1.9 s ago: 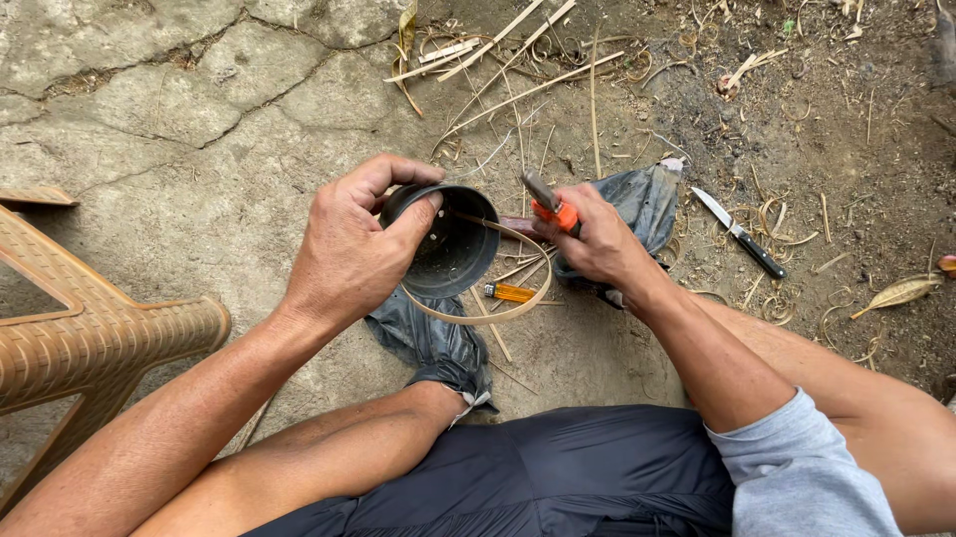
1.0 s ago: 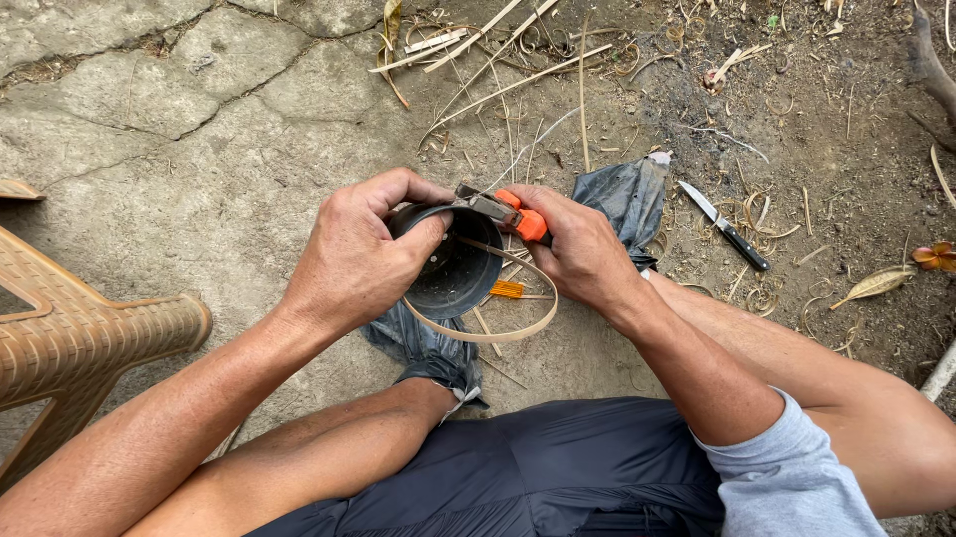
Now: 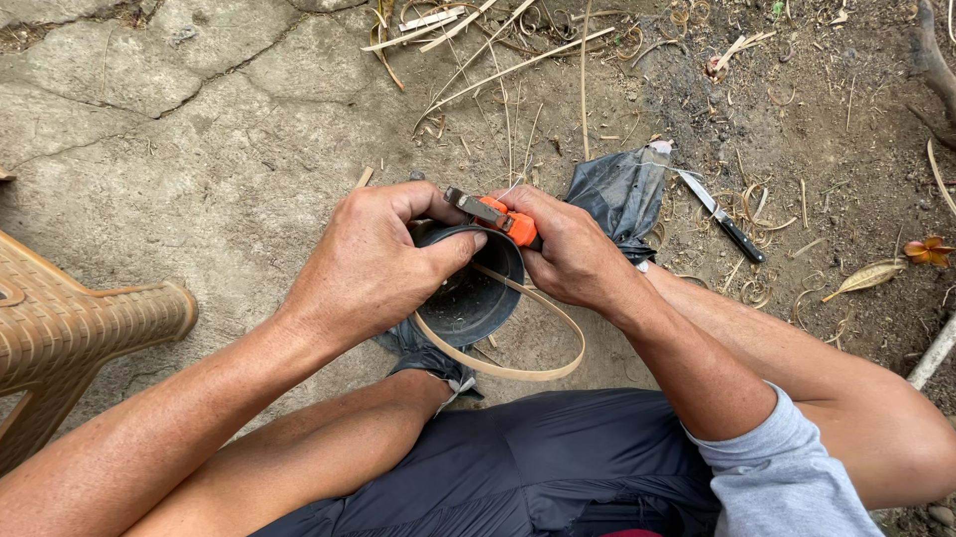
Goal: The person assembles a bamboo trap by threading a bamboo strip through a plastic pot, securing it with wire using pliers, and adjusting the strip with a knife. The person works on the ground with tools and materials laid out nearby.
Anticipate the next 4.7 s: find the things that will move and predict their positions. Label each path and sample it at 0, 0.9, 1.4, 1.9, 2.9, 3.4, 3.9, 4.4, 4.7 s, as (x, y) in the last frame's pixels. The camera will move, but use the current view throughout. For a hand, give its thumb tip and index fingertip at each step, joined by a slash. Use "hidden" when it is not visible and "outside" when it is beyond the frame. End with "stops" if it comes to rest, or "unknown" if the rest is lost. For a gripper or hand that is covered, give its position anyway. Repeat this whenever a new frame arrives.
black plastic pot with bamboo loop: (468, 283) (470, 298) (447, 300) (447, 298) (461, 331) (447, 331) (443, 315) (445, 297) (441, 293)
orange-handled pliers: (509, 222) (512, 235) (490, 247) (488, 244) (502, 257) (489, 261) (484, 244) (501, 206) (499, 174)
thin metal wire: (515, 189) (509, 202) (480, 217) (476, 213) (537, 243) (497, 239) (483, 226) (485, 210) (488, 203)
left hand: (471, 241)/(461, 236) (484, 253)/(470, 249) (464, 261)/(458, 255) (462, 256)/(459, 250) (481, 308)/(489, 297) (471, 294)/(467, 292) (460, 274)/(457, 270) (462, 259)/(462, 246) (456, 255)/(451, 237)
right hand: (514, 243)/(485, 204) (483, 268)/(498, 222) (461, 280)/(474, 248) (461, 276)/(470, 237) (468, 248)/(482, 220) (469, 265)/(481, 243) (477, 253)/(463, 211) (491, 219)/(506, 181) (513, 199)/(520, 177)

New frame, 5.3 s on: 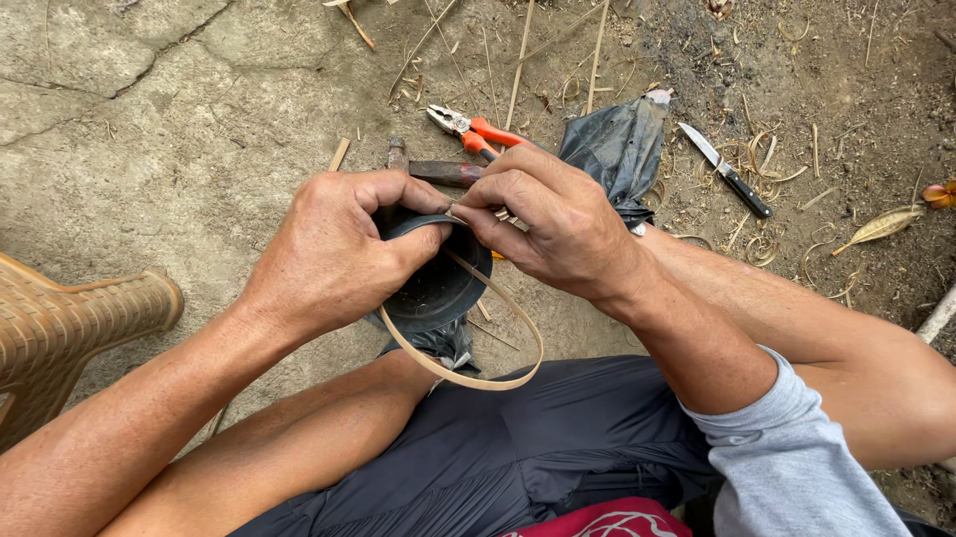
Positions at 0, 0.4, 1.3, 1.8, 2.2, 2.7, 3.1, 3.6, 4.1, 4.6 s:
black plastic pot with bamboo loop: (430, 272) (431, 275) (426, 273) (414, 275) (384, 317) (368, 268) (333, 239) (254, 213) (257, 178) (317, 185)
long straight bamboo strip: hidden hidden hidden hidden hidden hidden hidden (802, 377) (776, 378) (955, 229)
left hand: (436, 231)/(444, 217) (433, 229)/(447, 213) (430, 222)/(439, 213) (421, 221)/(434, 213) (401, 275)/(411, 261) (364, 217)/(370, 203) (318, 188)/(329, 170) (268, 165)/(282, 137) (277, 105)/(281, 92) (287, 125)/(301, 116)
right hand: (462, 222)/(475, 199) (488, 230)/(447, 209) (475, 231)/(445, 203) (462, 228)/(451, 206) (449, 256)/(440, 237) (581, 59)/(591, 46) unknown

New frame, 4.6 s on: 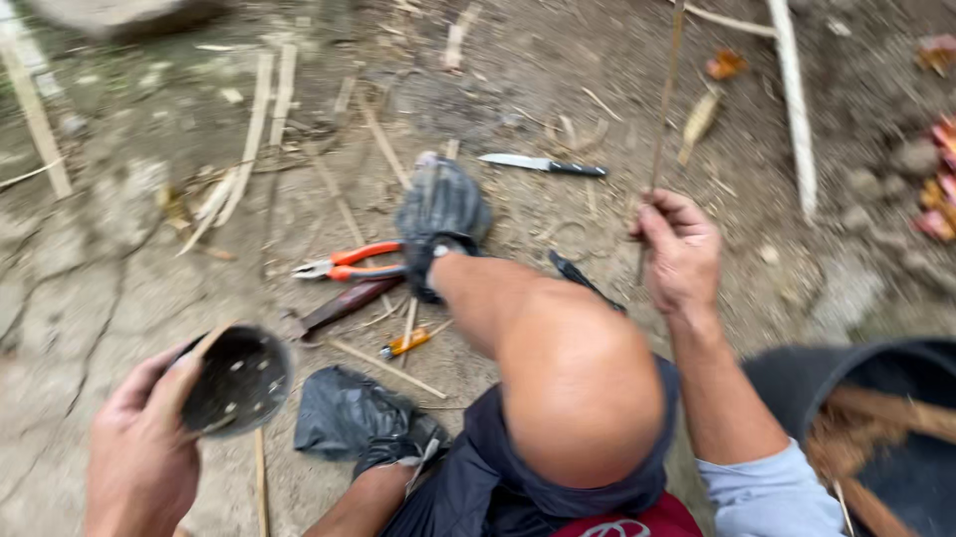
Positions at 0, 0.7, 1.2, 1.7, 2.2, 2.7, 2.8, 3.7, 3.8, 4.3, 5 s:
black plastic pot with bamboo loop: (235, 382) (222, 365) (241, 367) (268, 368) (274, 371) (304, 388) (310, 392) (327, 381) (328, 378) (329, 391) (319, 386)
long straight bamboo strip: (662, 127) (353, 259) (341, 250) (350, 247) (302, 273) (88, 407) (83, 411) (125, 376) (102, 388) (132, 370) (166, 359)
left hand: (182, 358)/(196, 341) (162, 364)/(174, 326) (178, 371)/(199, 327) (214, 357)/(242, 319) (217, 360)/(250, 324) (248, 359)/(295, 342) (253, 359)/(303, 349) (288, 353)/(309, 340) (287, 353)/(307, 342) (258, 338)/(312, 337) (293, 400)/(296, 333)
right hand: (643, 206)/(644, 190) (502, 195)/(445, 182) (487, 179)/(433, 172) (482, 181)/(435, 173) (459, 198)/(396, 197) (358, 315)/(277, 244) (356, 301)/(261, 243) (315, 230)/(281, 212) (292, 233)/(260, 220) (293, 244)/(256, 222) (314, 248)/(282, 206)

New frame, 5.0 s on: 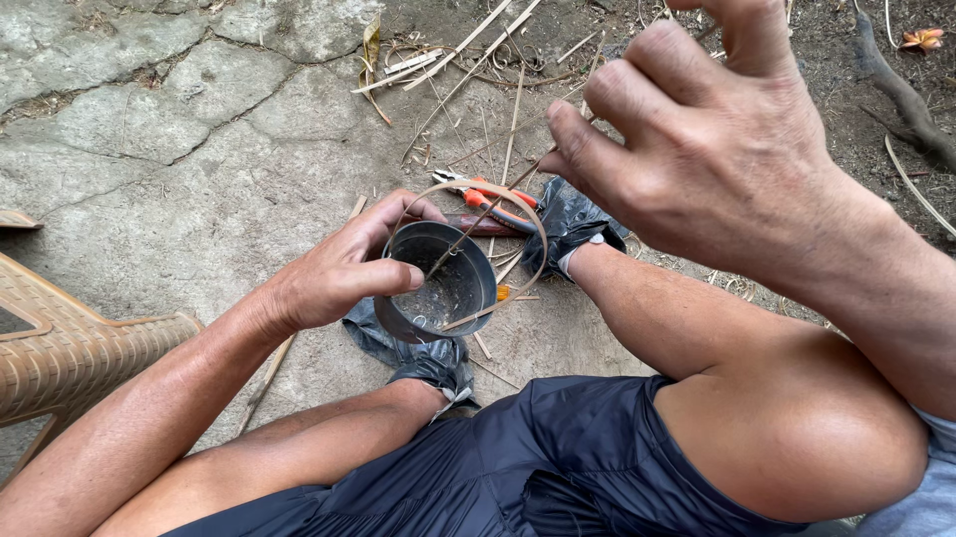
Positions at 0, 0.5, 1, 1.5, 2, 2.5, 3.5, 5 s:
black plastic pot with bamboo loop: (436, 283) (437, 274) (440, 277) (440, 277) (435, 286) (427, 305) (425, 305) (450, 134)
long straight bamboo strip: (533, 169) (531, 169) (562, 157) (521, 135) (548, 118) (554, 138) (598, 161) (707, 162)
left hand: (416, 281)/(440, 224) (412, 269)/(463, 233) (422, 257)/(467, 231) (429, 249)/(465, 229) (428, 257)/(460, 245) (434, 271)/(460, 260) (433, 263)/(457, 241) (461, 194)/(453, 192)
right hand: (572, 161)/(582, 106) (577, 151)/(585, 123) (561, 190)/(565, 155) (505, 217)/(499, 194) (524, 236)/(519, 213) (529, 275)/(514, 257) (519, 297)/(513, 277) (506, 211)/(522, 191)

